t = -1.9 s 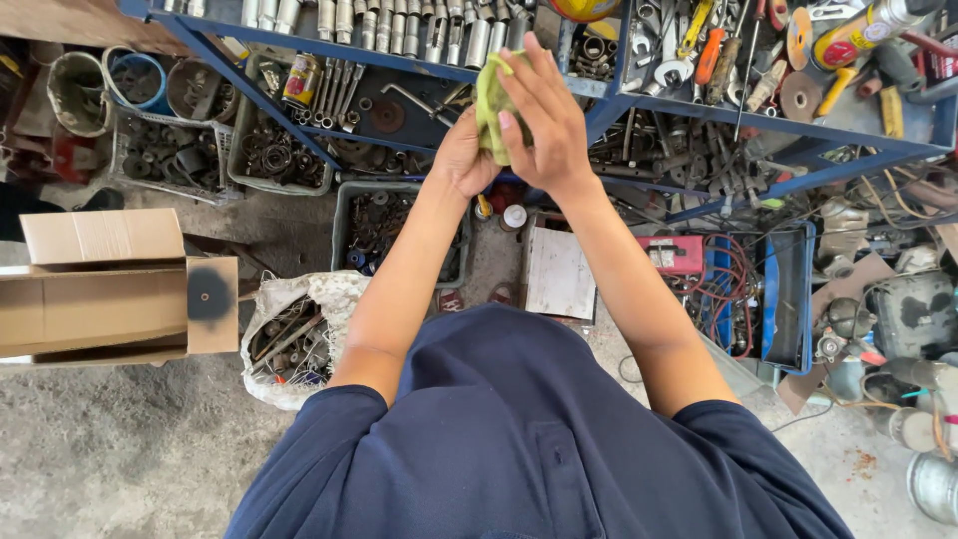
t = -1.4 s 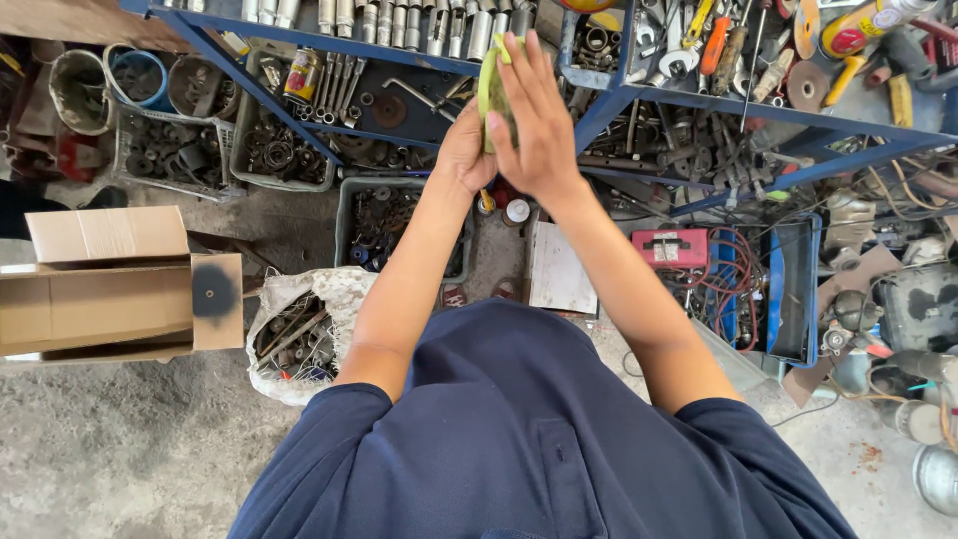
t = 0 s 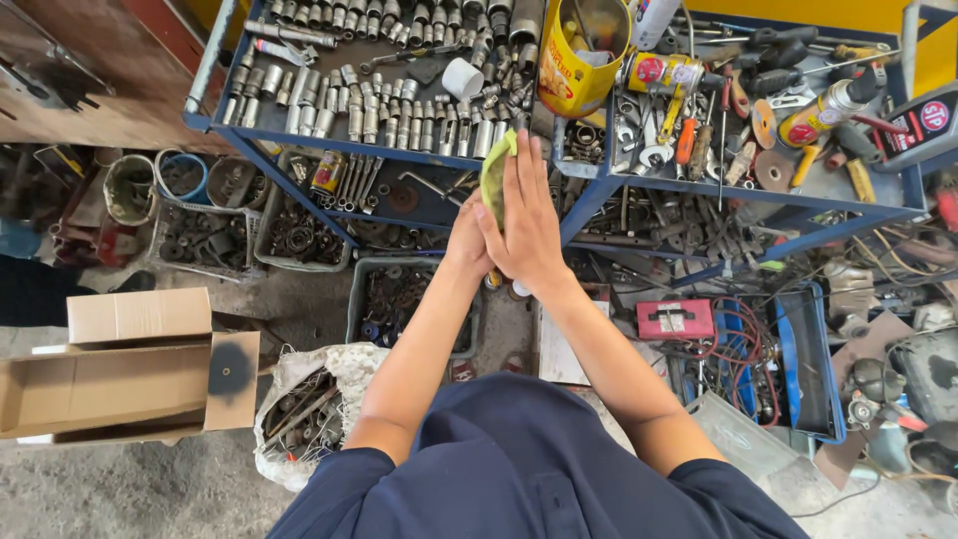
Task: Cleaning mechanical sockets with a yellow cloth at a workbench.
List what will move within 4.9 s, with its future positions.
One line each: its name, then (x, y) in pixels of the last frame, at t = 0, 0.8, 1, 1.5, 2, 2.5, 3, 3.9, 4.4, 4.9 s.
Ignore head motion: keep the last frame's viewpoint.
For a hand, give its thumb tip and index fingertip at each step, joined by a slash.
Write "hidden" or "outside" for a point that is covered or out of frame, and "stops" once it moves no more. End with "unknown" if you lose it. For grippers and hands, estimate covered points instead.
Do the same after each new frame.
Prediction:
yellow cloth: (495, 175) (507, 159) (494, 177) (511, 156) (515, 161) (509, 174) (507, 172) (504, 169) (505, 180) (494, 182)
right hand: (480, 204)/(511, 147) (490, 188)/(526, 131) (479, 217)/(512, 161) (494, 186)/(530, 128) (499, 189)/(533, 134) (498, 202)/(528, 148) (496, 204)/(527, 146) (493, 196)/(524, 137) (492, 203)/(525, 144) (485, 215)/(520, 155)

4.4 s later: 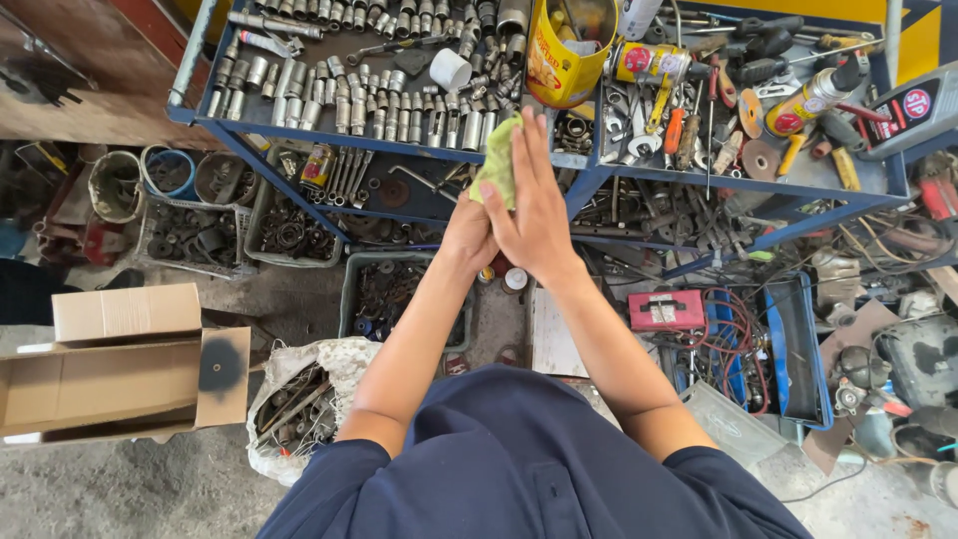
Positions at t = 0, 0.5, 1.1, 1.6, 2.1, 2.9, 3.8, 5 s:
yellow cloth: (497, 163) (486, 166) (507, 174) (485, 178) (479, 186) (484, 228) (478, 246) (496, 244)
chrome socket: hidden hidden hidden hidden hidden (400, 113) (322, 105) (325, 108)
left hand: (504, 182)/(512, 159) (494, 169)/(503, 151) (507, 191)/(518, 170) (488, 184)/(495, 167) (487, 193)/(496, 172) (404, 115)/(397, 108) (332, 118)/(317, 106) (313, 119)/(302, 112)
right hand: (484, 187)/(517, 126) (477, 200)/(512, 138) (488, 196)/(525, 136) (484, 218)/(509, 161) (485, 216)/(501, 162) (502, 229)/(501, 210) (486, 247)/(485, 233) (501, 247)/(500, 233)

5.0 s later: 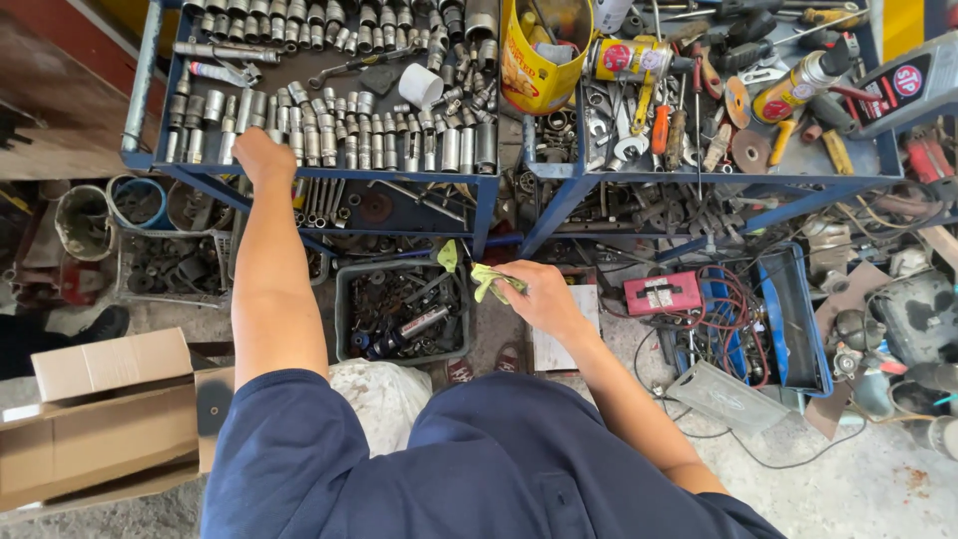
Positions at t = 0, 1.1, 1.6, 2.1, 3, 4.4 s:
yellow cloth: (491, 281) (502, 241) (488, 247) (479, 244) (472, 212) (475, 209)
left hand: (278, 151)/(266, 144) (481, 214)/(505, 190) (481, 233)/(511, 201) (484, 224)/(505, 187) (470, 199)/(497, 169) (454, 191)/(487, 161)
right hand: (497, 284)/(494, 269) (481, 309)/(497, 246) (476, 342)/(503, 246) (468, 307)/(496, 217) (457, 272)/(485, 195) (455, 321)/(478, 231)

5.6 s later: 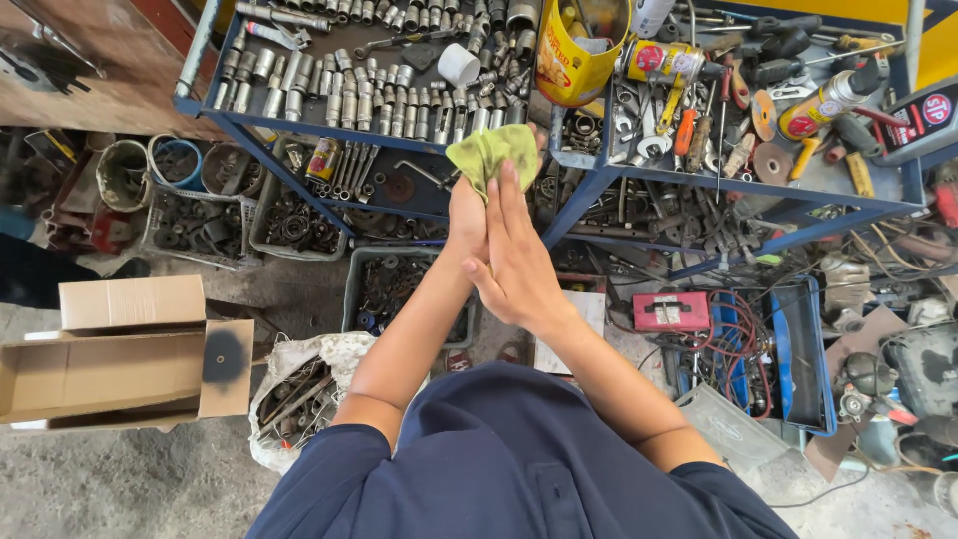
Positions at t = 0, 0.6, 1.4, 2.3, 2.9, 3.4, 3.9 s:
yellow cloth: (494, 156) (491, 156) (492, 156) (514, 157) stops
left hand: (481, 147)/(522, 132) (479, 146)/(527, 130) (491, 147)/(526, 122) (504, 165)/(501, 149) (503, 162)/(513, 148) (490, 153)/(518, 141) (506, 156)/(538, 142)
right hand: (466, 253)/(499, 174) (457, 250)/(496, 172) (472, 224)/(512, 154) (514, 188)/(532, 150) (508, 197)/(520, 160) (504, 202)/(509, 186) (491, 192)/(518, 140)

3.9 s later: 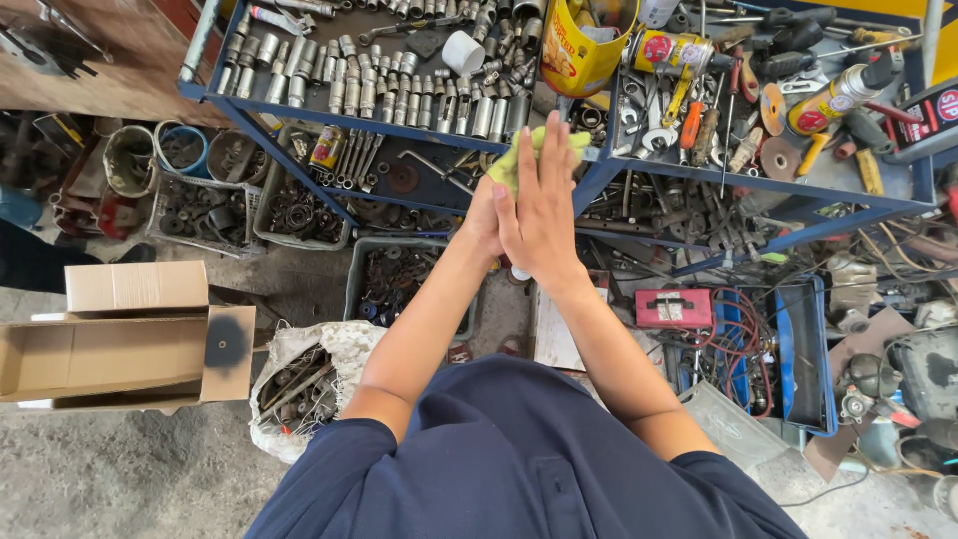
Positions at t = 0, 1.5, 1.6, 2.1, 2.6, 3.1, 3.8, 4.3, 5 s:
yellow cloth: (524, 157) (505, 172) (528, 179) (491, 155) (482, 158) (481, 156) (504, 173) (504, 160) (511, 153)
left hand: (514, 151)/(547, 138) (501, 177)/(523, 144) (518, 179)/(537, 147) (481, 135)/(524, 116) (477, 136)/(517, 111) (476, 136)/(513, 113) (505, 152)/(541, 136) (502, 146)/(547, 130) (512, 144)/(538, 140)
right hand: (499, 187)/(526, 135) (489, 210)/(524, 141) (502, 187)/(533, 120) (457, 229)/(504, 156) (459, 230)/(498, 155) (460, 230)/(496, 155) (480, 219)/(516, 150) (480, 220)/(518, 147) (521, 193)/(529, 144)

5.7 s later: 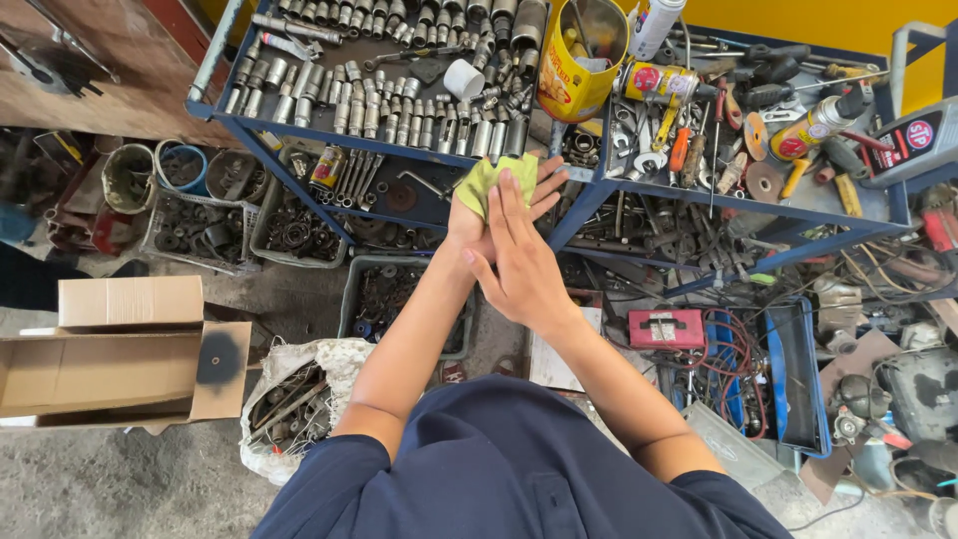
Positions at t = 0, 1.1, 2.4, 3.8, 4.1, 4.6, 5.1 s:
yellow cloth: (494, 181) (490, 178) (521, 166) (521, 156) (523, 145) (509, 152) (525, 165)
left hand: (485, 154)/(541, 151) (496, 156)/(542, 144) (497, 176)/(510, 160) (496, 166)/(514, 163) stops
right hand: (470, 248)/(499, 183) (484, 225)/(496, 172) (524, 201)/(524, 176) (537, 201)/(527, 165) (547, 206)/(535, 153) (545, 217)/(524, 158) (546, 224)/(526, 166)

